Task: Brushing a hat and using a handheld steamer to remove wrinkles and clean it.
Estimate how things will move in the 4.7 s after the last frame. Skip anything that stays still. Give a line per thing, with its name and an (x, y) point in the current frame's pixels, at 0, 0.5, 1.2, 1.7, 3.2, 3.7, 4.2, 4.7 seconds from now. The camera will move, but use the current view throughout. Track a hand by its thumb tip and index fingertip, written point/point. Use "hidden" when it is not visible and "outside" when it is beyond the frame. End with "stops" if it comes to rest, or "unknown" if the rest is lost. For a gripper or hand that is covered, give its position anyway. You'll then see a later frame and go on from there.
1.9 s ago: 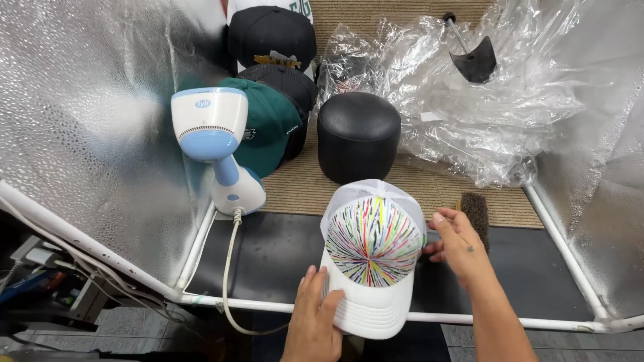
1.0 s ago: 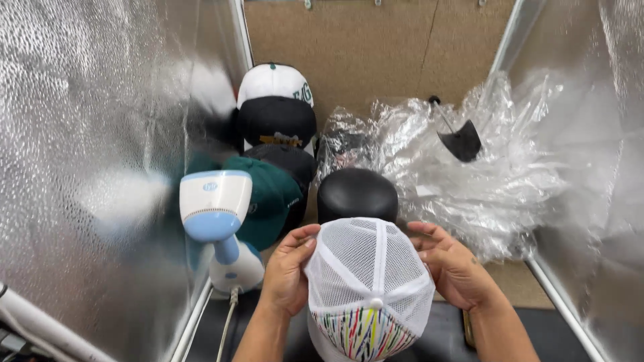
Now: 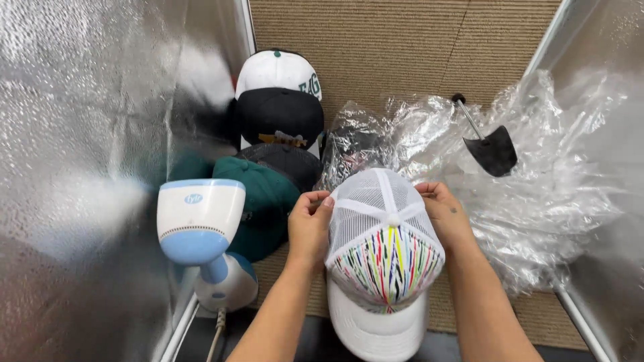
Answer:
white mesh cap with colorful streaks: (383, 259) (384, 292) (381, 290) (381, 288) (381, 289) (379, 285) (380, 293) (376, 311)
left hand: (331, 200)/(331, 195) (332, 222)/(331, 218) (338, 225)/(339, 211) (338, 226)/(338, 211) (344, 220)/(340, 213) (340, 230)/(336, 223) outside outside
right hand: (408, 200)/(414, 191) (412, 233)/(418, 224) (412, 233)/(414, 226) (410, 231)/(412, 226) (396, 225)/(393, 217) (404, 222)/(396, 224) (405, 238)/(394, 247) (405, 225)/(394, 243)

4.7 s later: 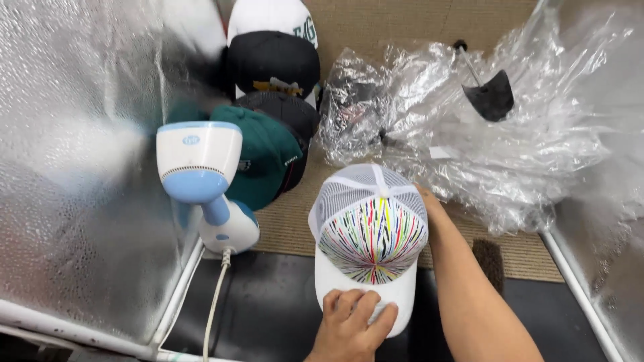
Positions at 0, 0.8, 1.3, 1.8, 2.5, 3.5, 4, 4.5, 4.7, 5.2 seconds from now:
wooden bristle brush: (488, 264) (488, 264) (488, 264) (488, 264) (482, 281) (390, 151) (382, 156) (372, 161) (342, 173) (400, 149)
left hand: (379, 319)/(389, 309) (319, 177)/(324, 188) (323, 181)/(330, 192) (312, 190)/(331, 188) (396, 238)/(355, 195) (390, 240)/(343, 207) stops
right hand: (399, 164)/(388, 184) (395, 154)/(387, 172) (393, 164)/(385, 177) (387, 161)/(374, 179) (451, 245)/(481, 227) (403, 154)/(396, 141) (393, 181)/(382, 182) (397, 178)/(387, 163) (374, 192)/(357, 180) (416, 154)/(414, 141)

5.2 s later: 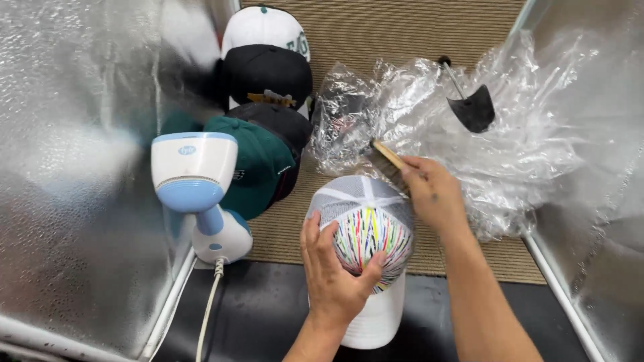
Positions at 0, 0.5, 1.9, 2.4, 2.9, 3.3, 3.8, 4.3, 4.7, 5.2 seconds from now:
wooden bristle brush: (392, 166) (423, 250) (405, 196) (359, 204) (388, 202) (318, 180) (360, 168) (378, 196) (296, 233) (280, 232)
left hand: (381, 256)/(337, 226) (383, 258)/(338, 226) (381, 257)/(338, 227) (365, 216)/(331, 164) (382, 226)/(370, 202) (329, 184)/(312, 190) (363, 166)/(346, 169) (389, 213)/(373, 195) (293, 234)/(286, 243) (288, 239)/(278, 233)
right hand: (407, 170)/(404, 158) (422, 228)/(417, 228) (414, 200)/(408, 202) (384, 194)/(379, 192) (344, 279)/(369, 238) (344, 273)/(366, 244) (345, 278)/(366, 251) stops

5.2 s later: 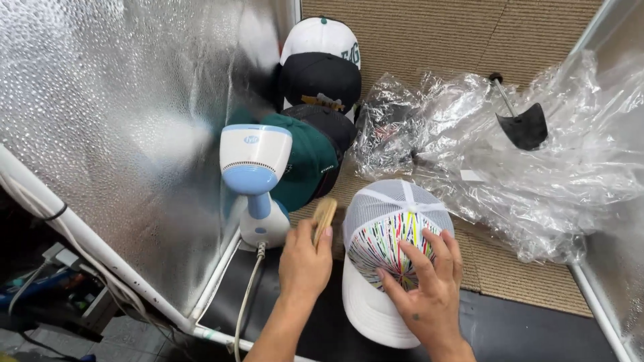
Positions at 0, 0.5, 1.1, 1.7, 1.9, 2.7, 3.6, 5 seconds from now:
wooden bristle brush: (323, 221) (381, 183) (336, 211) (361, 205) (364, 185) (416, 206) (381, 205) (408, 178)
left hand: (327, 231)/(317, 225) (391, 200)/(380, 190) (337, 224)/(330, 212) (361, 224)/(354, 207) (368, 193)/(354, 188) (411, 222)/(410, 202) (379, 223)/(374, 208) (350, 260)/(351, 273)
right hand: (383, 273)/(402, 246) (384, 272)/(404, 246) (383, 273)/(401, 247) (385, 269)/(401, 246) (382, 268)/(400, 244) (381, 270)/(402, 248) (384, 275)/(402, 251) (413, 173)/(407, 171)

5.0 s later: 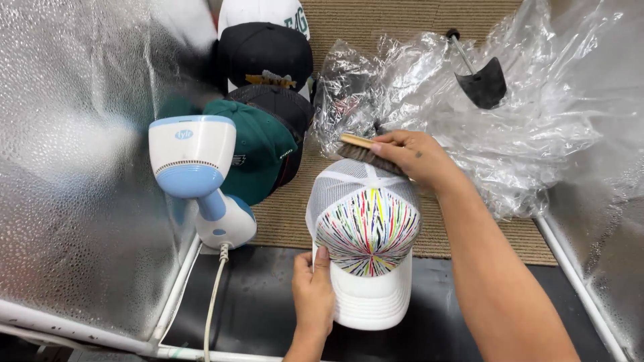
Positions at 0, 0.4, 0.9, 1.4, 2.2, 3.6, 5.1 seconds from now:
wooden bristle brush: (370, 154) (384, 148) (432, 216) (454, 209) (446, 263) (379, 208) (426, 182)
left hand: (320, 249)/(323, 261) (318, 250)/(322, 262) (322, 249)/(295, 237) (351, 165)/(354, 156) (350, 167)/(356, 159) (352, 168)/(355, 158) (349, 169)/(337, 159)
right hand: (374, 148)/(369, 146) (394, 159)/(399, 147) (433, 211)/(434, 215) (452, 222)/(466, 200) (448, 289)/(460, 263) (391, 233)/(391, 222) (437, 179)/(432, 178)

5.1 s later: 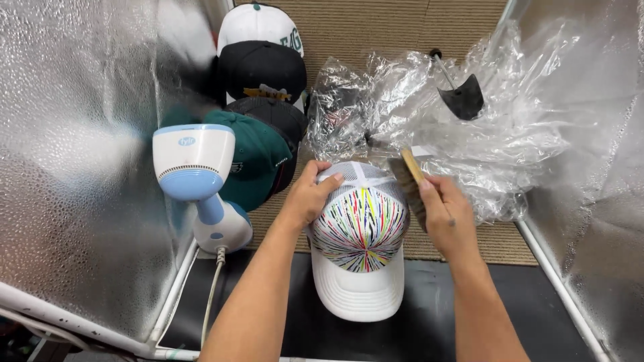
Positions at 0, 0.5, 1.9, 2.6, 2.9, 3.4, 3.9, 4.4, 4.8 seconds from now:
white mesh cap with colorful streaks: (359, 233) (363, 234) (364, 231) (364, 231) (361, 235) (364, 220) (363, 219) (366, 218) (361, 212)
wooden bristle brush: (412, 185) (422, 192) (347, 258) (460, 242) (467, 243) stops
left hand: (342, 175)/(330, 166) (350, 170)/(330, 139) (328, 275)/(313, 244) (298, 202)/(292, 187) (311, 204)/(304, 189) (337, 247)/(316, 224) (231, 228)/(188, 221) (361, 257)/(323, 233) (342, 260)/(318, 227)
right hand: (422, 183)/(418, 183) (429, 194)/(443, 197) (357, 319)/(373, 254) (456, 252)/(474, 233) (402, 237)/(411, 210) (400, 198)/(402, 177) (400, 201)/(401, 176) (408, 186)/(399, 176) (402, 184)/(396, 174)

